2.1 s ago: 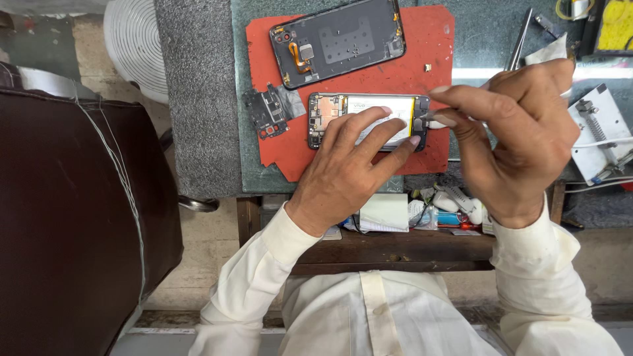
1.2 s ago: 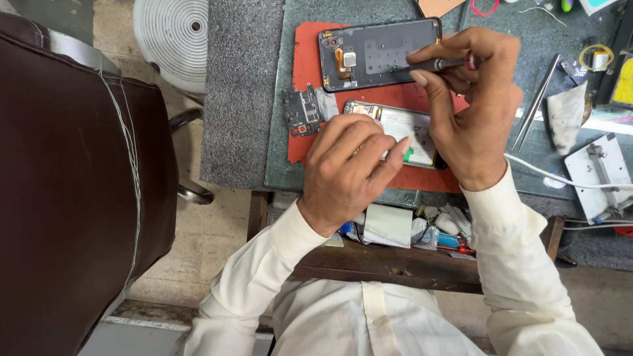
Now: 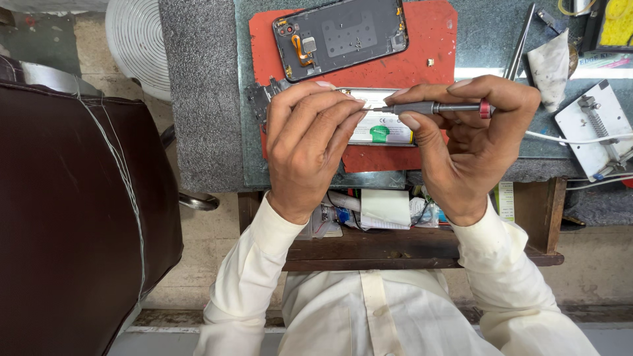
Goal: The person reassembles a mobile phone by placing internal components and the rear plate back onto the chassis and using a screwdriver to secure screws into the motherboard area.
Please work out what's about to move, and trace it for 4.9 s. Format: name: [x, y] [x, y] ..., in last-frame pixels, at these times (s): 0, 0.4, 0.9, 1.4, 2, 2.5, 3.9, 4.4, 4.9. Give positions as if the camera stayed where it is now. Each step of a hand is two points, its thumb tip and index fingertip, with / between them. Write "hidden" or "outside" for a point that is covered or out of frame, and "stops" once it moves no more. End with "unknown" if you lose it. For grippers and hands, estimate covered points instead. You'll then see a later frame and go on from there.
opened phone chassis with white battery: [374, 118] [374, 118] [374, 118] [368, 116] [363, 115] [366, 115] [370, 114] [398, 115] [389, 120]
precision screwdriver with red cap: [433, 108] [428, 115] [425, 123] [485, 137] [471, 146] [461, 144] [446, 145] hidden hidden
left hand: [360, 113]/[356, 101] [363, 115]/[359, 103] [369, 122]/[368, 106] [399, 165]/[398, 120] [401, 163]/[420, 128] [380, 149]/[416, 129] [388, 153]/[416, 134] [409, 169]/[431, 150] [411, 174]/[424, 148]
right hand: [414, 109]/[464, 92] [413, 115]/[451, 98] [403, 121]/[441, 105] [470, 134]/[528, 105] [458, 142]/[497, 114] [462, 147]/[474, 116] [447, 157]/[457, 126] unknown

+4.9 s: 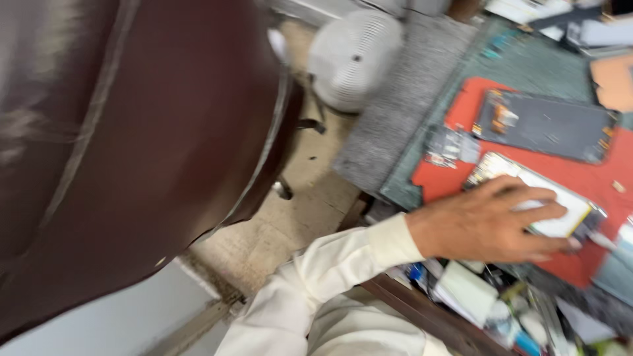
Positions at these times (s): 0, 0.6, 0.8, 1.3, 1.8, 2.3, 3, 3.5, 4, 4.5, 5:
precision screwdriver with red cap: hidden [630, 148] outside outside outside [630, 236] [621, 240] outside [625, 261] [599, 247] [610, 252]
left hand: [537, 254]/[569, 237] [544, 243]/[543, 228] [553, 244]/[538, 225] [543, 195]/[553, 171] [540, 194]/[552, 183] [540, 196]/[552, 186] [539, 201]/[552, 188] [536, 201]/[555, 185] [534, 200]/[550, 189] stops
right hand: [614, 183]/outside [597, 144]/outside [606, 152]/outside [607, 209]/outside [611, 212]/outside [597, 224]/outside [588, 226]/outside outside [604, 255]/outside [625, 259]/outside [589, 262]/[620, 245]

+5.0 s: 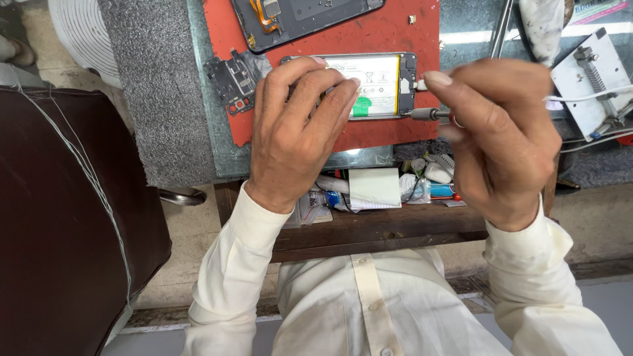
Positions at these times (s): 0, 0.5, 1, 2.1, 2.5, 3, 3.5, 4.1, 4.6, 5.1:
opened phone chassis with white battery: [358, 85] [360, 86] [357, 87] [358, 88] [356, 90] [358, 87] [325, 105] [335, 79] [366, 83] [374, 62]
precision screwdriver with red cap: [431, 115] [423, 119] [396, 110] [406, 106] hidden hidden hidden outside stops
white charging cable: [559, 99] [559, 99] [559, 99] [559, 99] [559, 99] [559, 99] [559, 99] [559, 99] [559, 99] [522, 136]
left hand: [354, 98]/[354, 81] [351, 99]/[351, 80] [349, 99]/[349, 77] [352, 98]/[353, 74] [347, 103]/[350, 76] [344, 102]/[347, 78] [334, 135]/[320, 91] [346, 108]/[333, 56] [361, 107]/[348, 53] [253, 60]/outside
right hand: [425, 133]/[431, 105] [429, 128]/[434, 104] [443, 126]/[417, 114] [441, 124]/[422, 113] [453, 129]/[414, 118] [428, 129]/[431, 94] [499, 42]/[497, 19] [435, 99]/[457, 46] [437, 116]/[432, 76] [425, 115]/[418, 93]

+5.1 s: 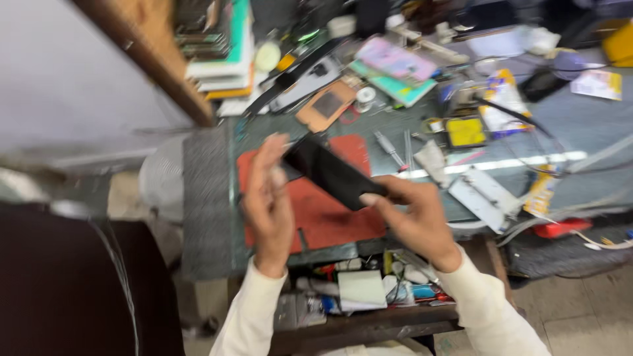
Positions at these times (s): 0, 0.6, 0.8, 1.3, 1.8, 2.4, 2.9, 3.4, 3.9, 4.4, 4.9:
opened phone chassis with white battery: [334, 173] [349, 159] [355, 165] [355, 165] [356, 166] [359, 163] [361, 161] [358, 158] [361, 166] [365, 181] [366, 183]
white charging cable: [432, 210] [404, 233] [414, 233] [415, 229] [415, 228] [415, 226] [416, 224] [414, 218] [488, 199] [488, 187] [477, 195]
left hand: [279, 171]/[273, 142] [343, 172]/[345, 146] [348, 175]/[352, 153] [350, 176]/[354, 154] [352, 177]/[353, 153] [352, 177]/[352, 151] [353, 177]/[352, 152] [353, 175]/[353, 156] [355, 181]/[346, 153] [352, 186]/[338, 155] [344, 187]/[339, 174]
right hand: [370, 200]/[365, 189] [383, 180]/[379, 168] [386, 165]/[383, 163] [387, 171]/[385, 166] [387, 170]/[386, 165] [389, 164]/[386, 161] [390, 162]/[388, 158] [380, 174]/[380, 156] [385, 180]/[387, 163] [392, 184]/[384, 171] [377, 186]/[373, 173]

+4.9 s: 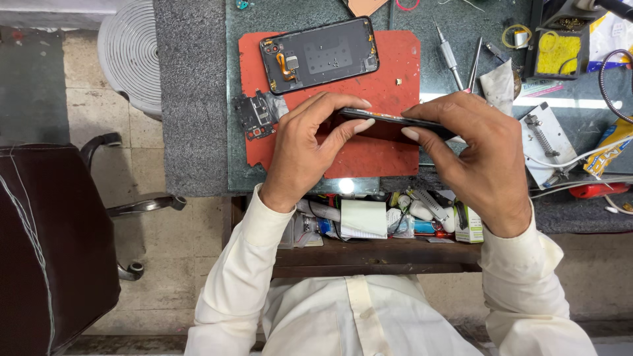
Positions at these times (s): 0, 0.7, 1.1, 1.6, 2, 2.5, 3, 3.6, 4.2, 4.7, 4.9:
opened phone chassis with white battery: [396, 123] [376, 159] [373, 158] [371, 119] [371, 116] [371, 117] [367, 120] [361, 113] [356, 110] [368, 103] [371, 103]
black motherboard cover plate: [259, 114] [259, 114] [259, 114] [259, 114] [259, 114] [260, 117] [340, 120] [335, 114] [332, 111] [337, 106] [339, 106]
white charging cable: [554, 166] [532, 176] [530, 177] [522, 149] [518, 143] stops
left hand: [367, 125]/[363, 106] [353, 187]/[363, 131] [355, 187]/[362, 126] [337, 140]/[319, 94] [276, 106]/[256, 81] [255, 123]/[240, 95] [336, 113]/[326, 68] [327, 117]/[321, 83] [327, 116]/[321, 82] [323, 113]/[319, 87] [324, 115]/[322, 89]
right hand: [412, 130]/[412, 112] [393, 189]/[393, 149] [386, 188]/[393, 139] [386, 149]/[394, 99] [436, 101]/[439, 99] [417, 116]/[421, 112] [346, 157]/[349, 114] [343, 148]/[345, 108] [344, 132]/[342, 103] [339, 134]/[340, 94] [335, 139]/[337, 91]

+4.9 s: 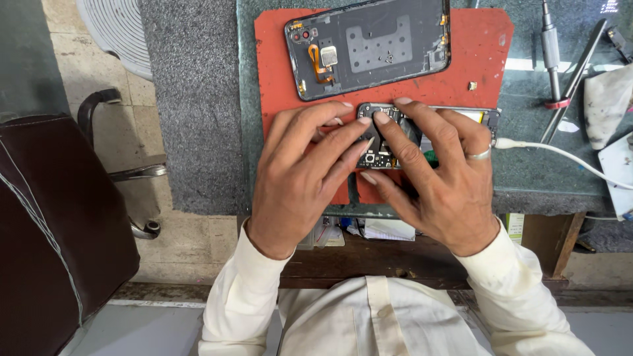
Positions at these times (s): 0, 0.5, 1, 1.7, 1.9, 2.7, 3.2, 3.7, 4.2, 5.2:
opened phone chassis with white battery: [427, 137] [428, 134] [425, 132] [427, 156] [426, 157] [409, 145] [400, 141] [400, 142] [398, 145] [394, 144]
precision screwdriver with red cap: [551, 54] [551, 54] [551, 54] [551, 54] [544, 48] [514, 36] [453, 44] [454, 54] [446, 88] [441, 91]
black motherboard cover plate: [384, 136] [384, 129] [382, 130] [388, 165] [387, 167] [365, 151] [358, 145] stops
left hand: [362, 148]/[364, 118] [363, 146]/[367, 116] [362, 145]/[372, 113] [368, 153]/[368, 133] [368, 154]/[368, 134] [372, 153]/[358, 125] stops
right hand: [371, 169]/[382, 116] [371, 169]/[386, 117] [403, 165]/[390, 136] [547, 125]/[560, 97] [555, 98]/[569, 79] [497, 75]/[521, 49] [420, 63]/[480, 50] [420, 79]/[490, 51] [407, 108]/[477, 80] [402, 108]/[467, 80]

